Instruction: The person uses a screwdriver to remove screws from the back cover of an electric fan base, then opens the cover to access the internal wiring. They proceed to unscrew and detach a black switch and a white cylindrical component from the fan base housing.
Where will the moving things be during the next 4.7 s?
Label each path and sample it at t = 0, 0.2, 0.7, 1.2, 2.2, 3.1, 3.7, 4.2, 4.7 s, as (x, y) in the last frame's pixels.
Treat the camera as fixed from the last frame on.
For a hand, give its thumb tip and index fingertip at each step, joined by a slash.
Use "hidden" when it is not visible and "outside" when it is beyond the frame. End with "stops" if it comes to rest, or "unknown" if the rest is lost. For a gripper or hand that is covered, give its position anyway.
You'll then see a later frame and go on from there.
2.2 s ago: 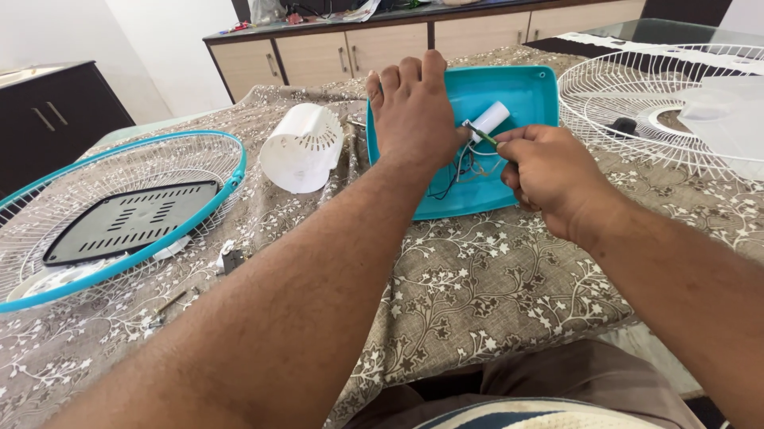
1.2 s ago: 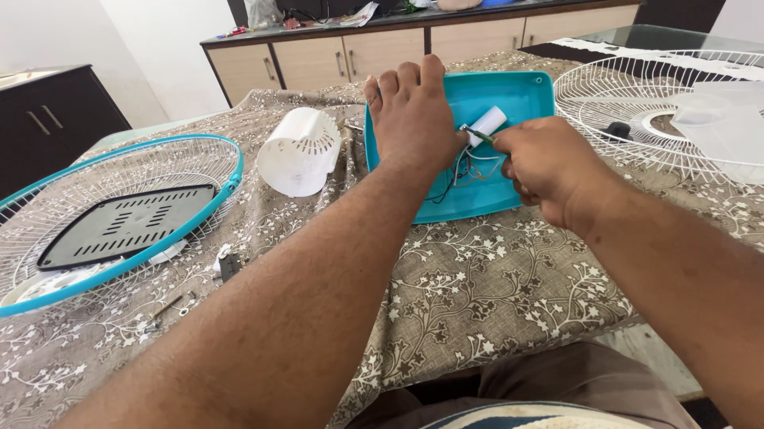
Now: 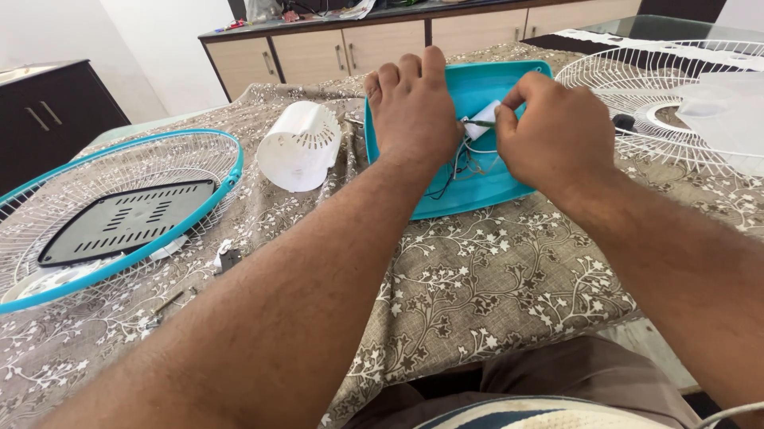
green-handled screwdriver: (483, 123) (477, 119) (482, 122) (497, 126) (498, 122) (518, 111) (502, 123) (499, 129) (503, 132)
left hand: (451, 126)/(428, 55) (457, 124)/(433, 54) (457, 128)/(429, 56) (460, 130)/(428, 54) stops
right hand: (498, 112)/(510, 114) (487, 110)/(501, 111) (496, 92)/(518, 91) (488, 128)/(511, 114) (494, 129)/(518, 99) (526, 90)/(531, 103) (509, 114)/(510, 124) (504, 124)/(509, 117) (507, 137)/(507, 125)

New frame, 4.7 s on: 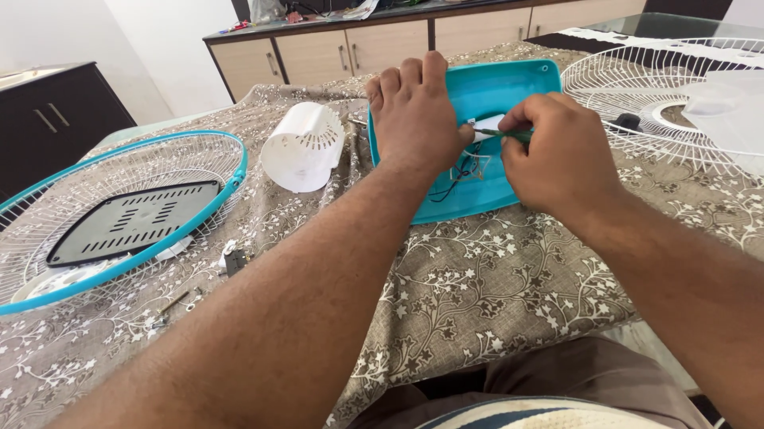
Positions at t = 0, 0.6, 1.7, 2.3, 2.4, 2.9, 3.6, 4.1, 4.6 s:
green-handled screwdriver: (504, 133) (504, 127) (494, 127) (514, 137) (512, 130) (511, 127) (482, 125) (493, 124) (501, 125)
right hand: (508, 139)/(508, 127) (515, 130)/(518, 121) (502, 124)/(526, 123) (515, 135)/(521, 124) (517, 130)/(523, 123) (514, 130)/(524, 121) (491, 126)/(510, 117) (501, 124)/(517, 118) (497, 129)/(510, 114)

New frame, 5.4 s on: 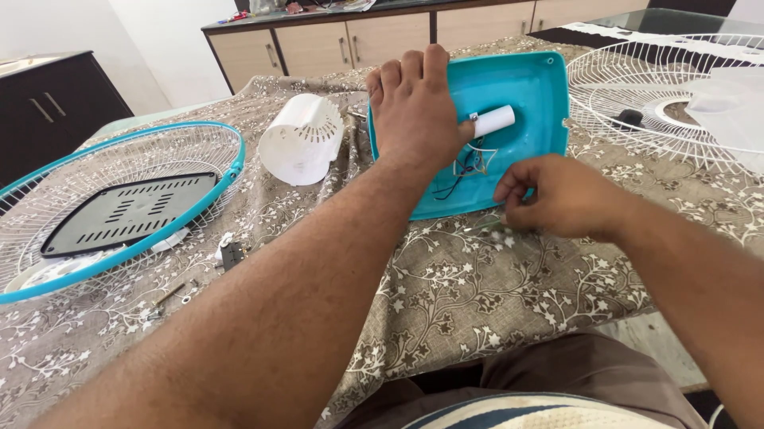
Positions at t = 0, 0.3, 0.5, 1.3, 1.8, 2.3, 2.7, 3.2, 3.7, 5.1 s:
green-handled screwdriver: (499, 220) (517, 226) stops
white cylindrical capacitor: (493, 120) (493, 120) (482, 124) (472, 122) (463, 127) (461, 127) (467, 125) (488, 133) (503, 171) hidden
left hand: (469, 130)/(437, 57) (467, 132)/(436, 57) (465, 135)/(436, 56) (464, 134)/(437, 56) (457, 132)/(435, 54) (454, 132)/(434, 53) (460, 134)/(436, 52) (463, 145)/(429, 53) (465, 157)/(439, 108) (446, 247)/(440, 264)
right hand: (508, 216)/(507, 202) (493, 195)/(504, 185) (480, 134)/(496, 133) (474, 119)/(484, 118) (471, 119)/(481, 119) (470, 122)/(480, 123) (471, 124)/(488, 110) (503, 130)/(501, 134) (509, 183)/(513, 180) (446, 256)/(447, 214)

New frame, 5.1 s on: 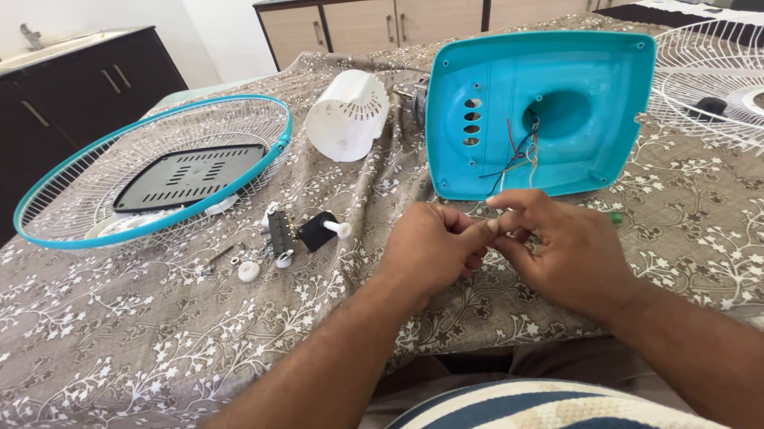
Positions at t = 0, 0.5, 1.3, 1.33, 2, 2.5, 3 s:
white cylindrical capacitor: hidden hidden (520, 219) (519, 220) (499, 231) (478, 245) (488, 244)
small metal screw: (493, 226) (486, 235) (336, 244) (330, 244) (231, 250) hidden hidden
left hand: (492, 230)/(484, 247) (486, 240)/(480, 248) (242, 222)/(243, 225) (239, 228)/(239, 231) (232, 256)/(230, 266) (239, 227)/(237, 232) (477, 206)/(470, 199)
right hand: (492, 239)/(497, 196) (488, 247)/(504, 206) (490, 233)/(514, 212) (490, 234)/(513, 212) (488, 237)/(498, 217) (491, 244)/(485, 222) (518, 210)/(524, 201)

